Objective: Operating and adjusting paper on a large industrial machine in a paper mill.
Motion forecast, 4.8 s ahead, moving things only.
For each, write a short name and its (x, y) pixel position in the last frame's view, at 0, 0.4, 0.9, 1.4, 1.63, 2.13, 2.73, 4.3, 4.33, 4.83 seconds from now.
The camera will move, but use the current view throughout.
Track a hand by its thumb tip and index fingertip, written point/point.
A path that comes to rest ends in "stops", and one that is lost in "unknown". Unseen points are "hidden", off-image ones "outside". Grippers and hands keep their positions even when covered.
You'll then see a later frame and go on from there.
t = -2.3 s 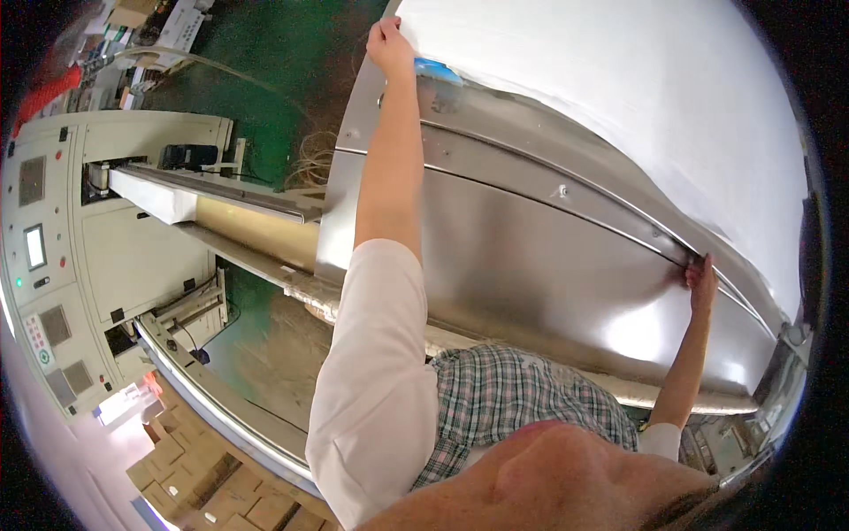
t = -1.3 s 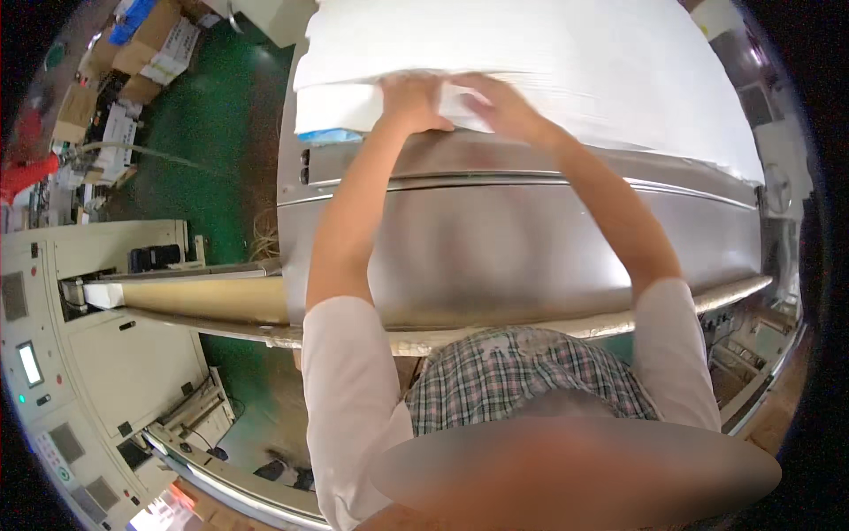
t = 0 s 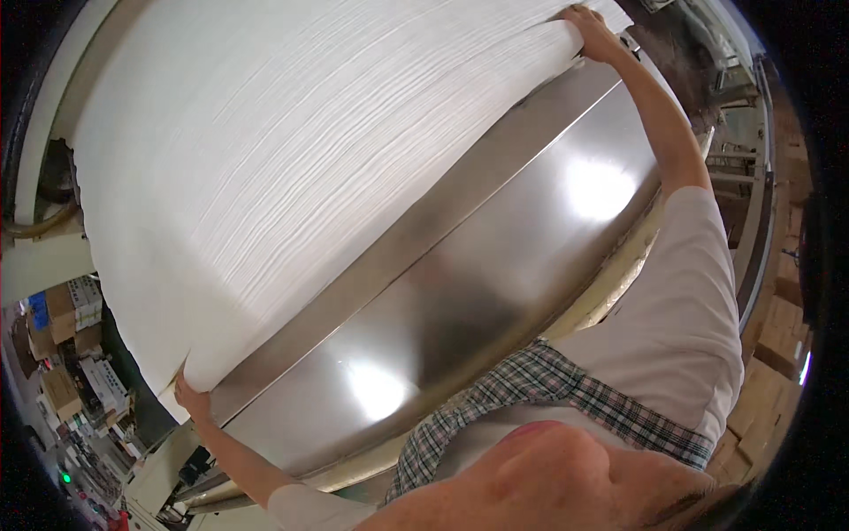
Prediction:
long white tissue paper stack: (365, 179) (349, 183) (445, 351) (456, 354) (429, 309) (387, 336) (344, 356) (374, 312) (377, 310) (393, 314)
left hand: (202, 384)/(180, 367) (177, 398)/(156, 393) (251, 468)/(230, 460) (277, 469)/(261, 453) (246, 441)/(247, 427) (274, 443)/(269, 435) (282, 423)/(267, 422) (244, 439)/(245, 441) (241, 441)/(241, 444) (266, 418)/(256, 414)
right hand: (582, 46)/(560, 17) (614, 27)/outside (675, 120)/(671, 95) (680, 132)/(663, 116) (609, 79)/(593, 74) (537, 71)/(524, 62) (378, 396)/(368, 403) (509, 232)/(495, 219) (521, 217)/(509, 203) (627, 97)/(627, 87)

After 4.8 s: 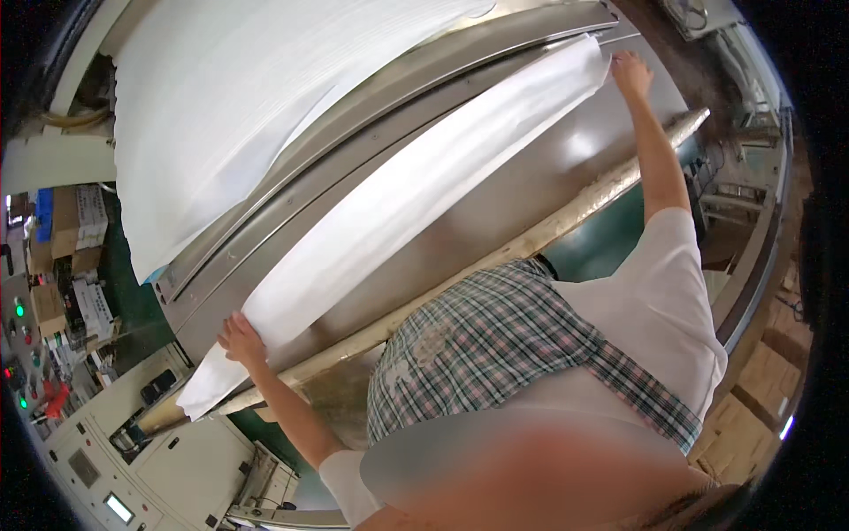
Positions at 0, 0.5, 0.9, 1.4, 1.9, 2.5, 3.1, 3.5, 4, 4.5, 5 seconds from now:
long white tissue paper stack: (385, 210) (389, 209) (327, 289) (252, 367) (126, 425) (126, 425) (126, 425) (126, 425) (126, 425) (126, 425) hidden
long white tissue paper stack: hidden hidden hidden hidden hidden hidden (243, 179) (239, 178) (271, 146) (276, 142) (317, 110)
left hand: (239, 316)/(231, 315) (276, 273)/(260, 267) (294, 301)/(268, 291) (292, 274)/(290, 273) (258, 303)/(259, 296) (210, 283)/(211, 282) (134, 261)/(140, 252) (139, 260)/(146, 258) (204, 230)/(184, 201) (203, 238)/(178, 208) (193, 258)/(172, 230)
right hand: (619, 62)/(620, 54) (610, 53)/(601, 47) (530, 118)/(518, 108) (365, 268)/(360, 249) (241, 319)/(247, 301) (263, 228)/(273, 234) (306, 188)/(311, 198) (301, 188)/(306, 197) (214, 222)/(222, 222) (208, 173)/(222, 158) (434, 54)/(401, 21)

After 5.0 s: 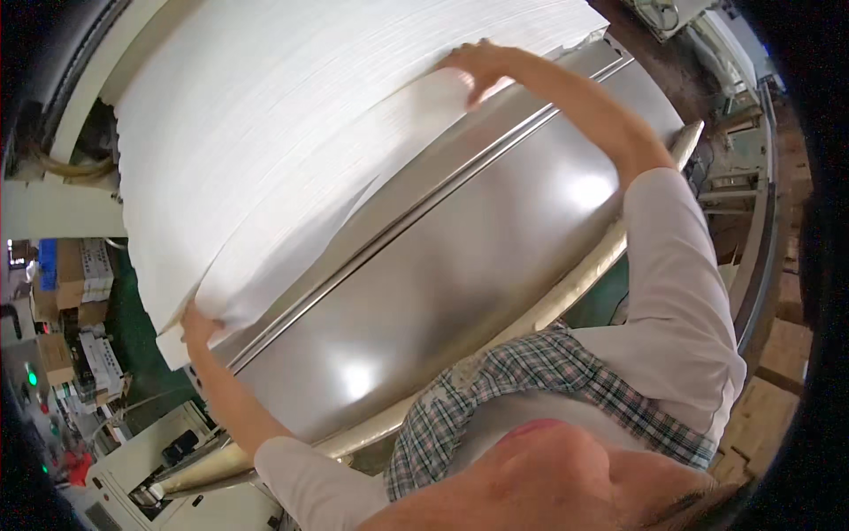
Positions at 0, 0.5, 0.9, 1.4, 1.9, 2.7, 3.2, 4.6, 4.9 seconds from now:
long white tissue paper stack: (348, 166) (387, 138) (371, 142) (441, 271) (474, 300) (443, 253) (369, 305) (365, 328) (385, 295)
left hand: (221, 330)/(193, 299) (205, 334)/(188, 313) (178, 344)/(156, 334) (236, 419)/(214, 407) (279, 445)/(260, 429) (371, 349)/(369, 335) (289, 377)/(277, 377) (257, 381)/(257, 383) (232, 412)/(231, 416)
right hand: (477, 106)/(438, 69) (564, 43)/(547, 20) (584, 30)/(580, 1) (657, 94)/(646, 74) (655, 130)/(643, 109) (554, 105)/(541, 94) (428, 282)/(404, 281) (378, 330)/(352, 328) (466, 242)/(437, 235)

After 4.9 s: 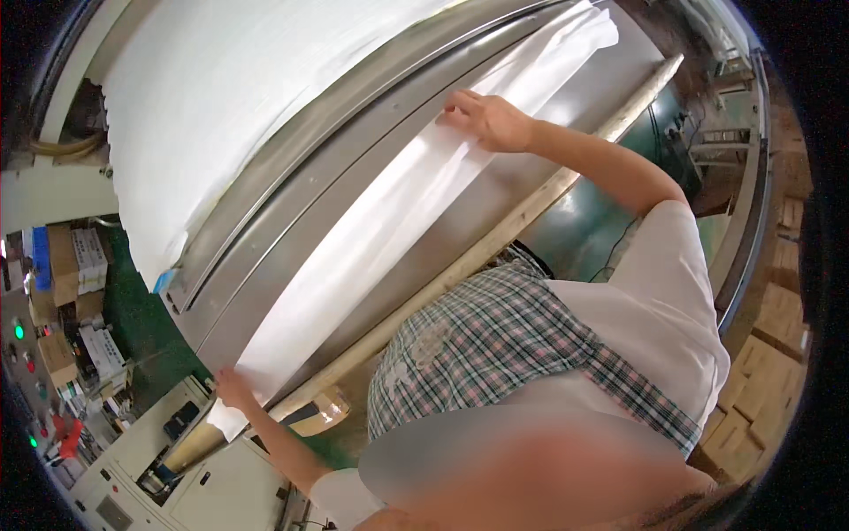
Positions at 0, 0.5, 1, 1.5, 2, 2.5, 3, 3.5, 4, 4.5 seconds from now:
long white tissue paper stack: (391, 210) (450, 151) (463, 141) (438, 183) (329, 339) (236, 430) (129, 436) stops
long white tissue paper stack: hidden hidden hidden hidden hidden hidden hidden (229, 130) (240, 140) (270, 135)
left hand: (229, 367)/(229, 373) (257, 330)/(251, 339) (274, 316)/(263, 320) (270, 349)/(252, 348) (303, 351)/(283, 353) (333, 353)/(315, 346) (167, 293)/(165, 290) (146, 262)/(144, 259) (160, 241)/(160, 241) (220, 221)/(194, 194)
right hand: (475, 129)/(446, 119) (589, 29)/(581, 14) (587, 14)/(587, 14) (562, 34)/(555, 31) (482, 151)/(478, 149) (344, 269)/(341, 263) (325, 171)/(331, 168) (327, 182)/(332, 177) (330, 180)/(335, 175) (207, 212)/(200, 204)

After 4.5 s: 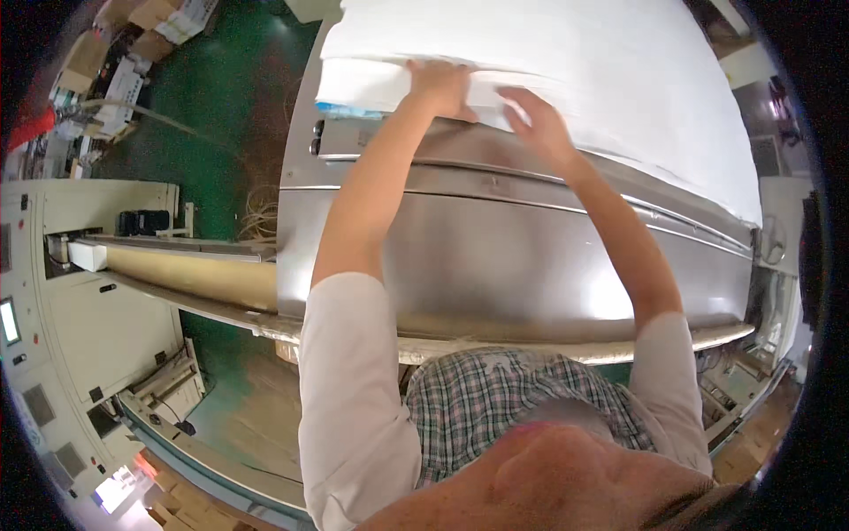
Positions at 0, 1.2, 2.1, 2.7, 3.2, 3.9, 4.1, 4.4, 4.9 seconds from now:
long white tissue paper stack: (550, 113) (629, 147) (627, 201) (585, 310) (575, 272) (573, 240) (580, 241) (565, 239) (536, 234)
left hand: (469, 120)/(465, 72) (353, 123)/(356, 84) (338, 120)/(329, 75) (329, 310)/(323, 281) (339, 226)/(346, 208) (566, 284)/(578, 271) (536, 283)/(545, 264) (376, 228)/(358, 209) (485, 257)/(488, 234)
right hand: (505, 112)/(500, 97) (735, 214)/(737, 185) (770, 257)/(777, 244) (726, 311)/(735, 293) (724, 262)/(719, 250) (660, 243)/(661, 227) (603, 250)/(603, 235) (602, 276)/(602, 274) (553, 278)/(541, 272)

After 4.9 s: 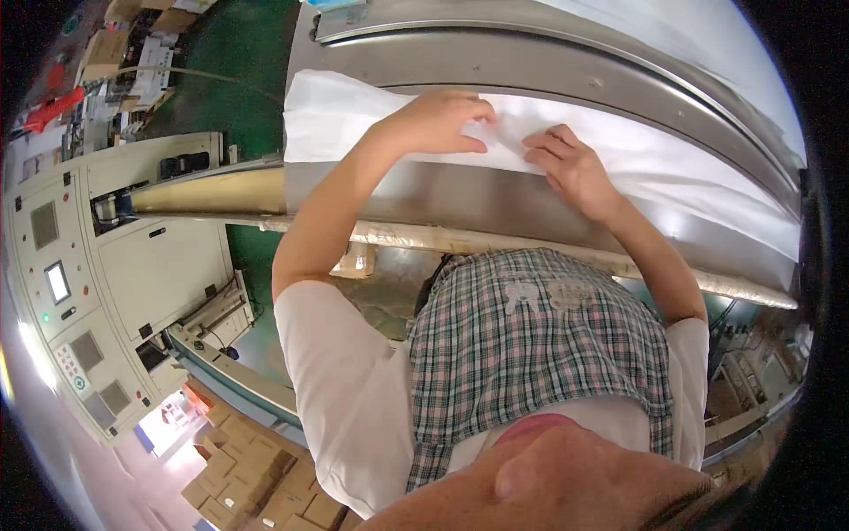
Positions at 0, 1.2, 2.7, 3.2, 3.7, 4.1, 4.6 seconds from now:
long white tissue paper stack: (550, 135) (551, 153) (581, 159) (457, 180) (349, 162) (267, 170) (267, 170)
left hand: (474, 141)/(478, 119) (346, 131)/(340, 133) (436, 123)/(414, 115) (467, 177)/(453, 152) (500, 184)/(486, 161) (300, 218)/(286, 219) (329, 209)/(313, 215)
right hand: (556, 170)/(537, 158) (662, 173)/(663, 149) (754, 173)/(752, 170) (680, 201)/(670, 186) (547, 160)/(547, 152) (582, 80)/(583, 84) (591, 77)/(599, 77)

